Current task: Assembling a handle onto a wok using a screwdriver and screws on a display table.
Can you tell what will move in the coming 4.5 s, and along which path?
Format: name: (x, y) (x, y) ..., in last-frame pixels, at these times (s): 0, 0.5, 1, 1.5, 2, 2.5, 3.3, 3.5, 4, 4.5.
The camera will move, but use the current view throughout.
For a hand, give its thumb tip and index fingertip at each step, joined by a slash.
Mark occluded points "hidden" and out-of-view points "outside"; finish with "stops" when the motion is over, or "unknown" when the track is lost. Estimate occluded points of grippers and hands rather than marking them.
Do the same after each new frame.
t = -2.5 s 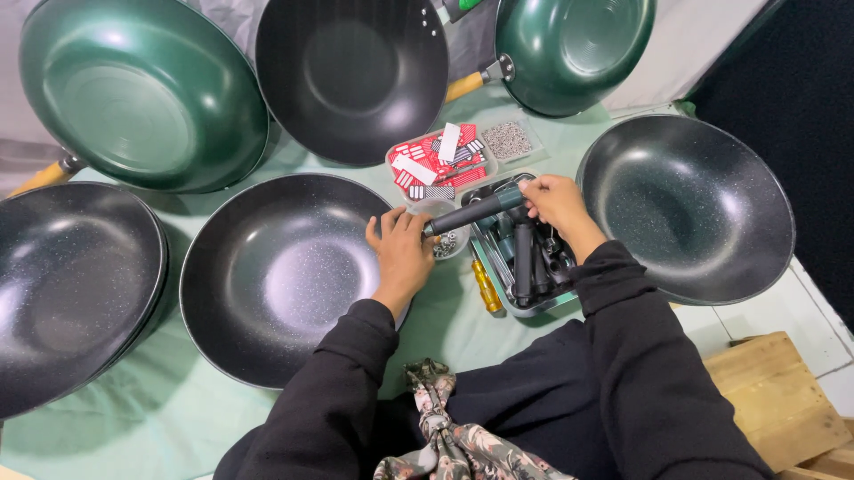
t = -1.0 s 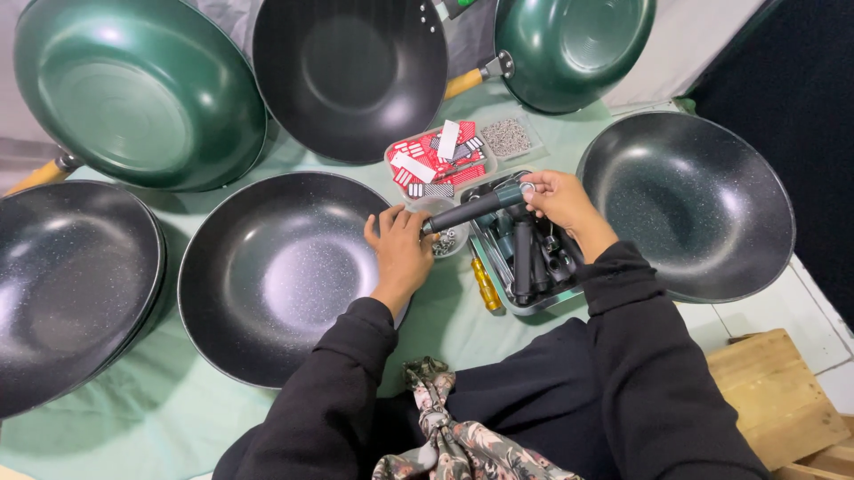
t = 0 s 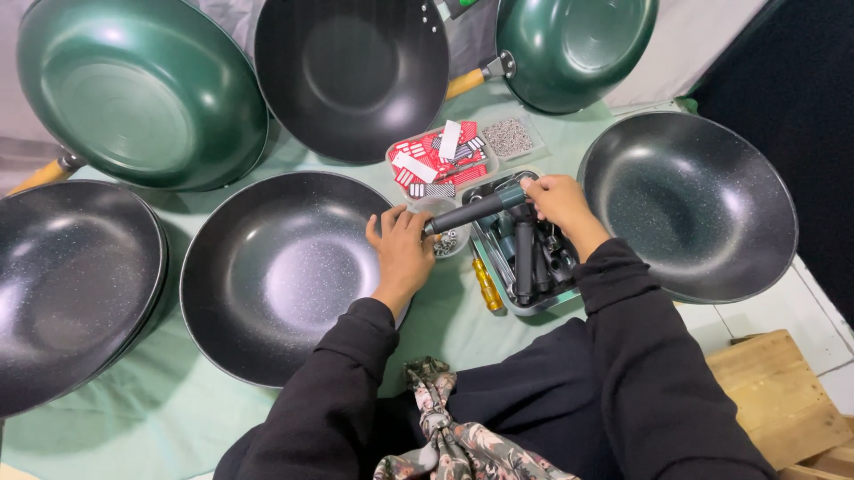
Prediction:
right hand: (524, 182)/(527, 194) (528, 196)/(523, 183) (526, 182)/(520, 181) (529, 196)/(525, 181) (525, 182)/(528, 194) (526, 196)/(524, 184) (525, 189)/(523, 183) (527, 199)/(525, 182) (527, 198)/(525, 182) (527, 185)/(528, 197)

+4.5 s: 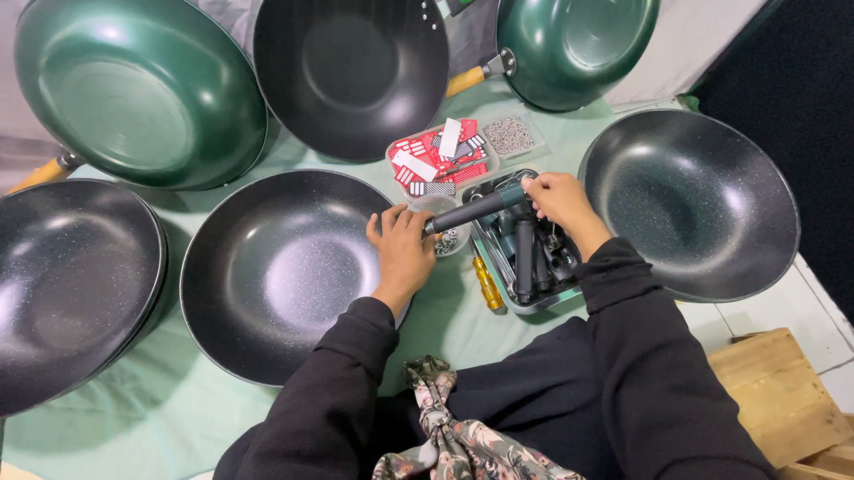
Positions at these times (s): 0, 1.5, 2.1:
right hand: (528, 183)/(528, 195) (527, 189)/(523, 174) (524, 188)/(520, 175)

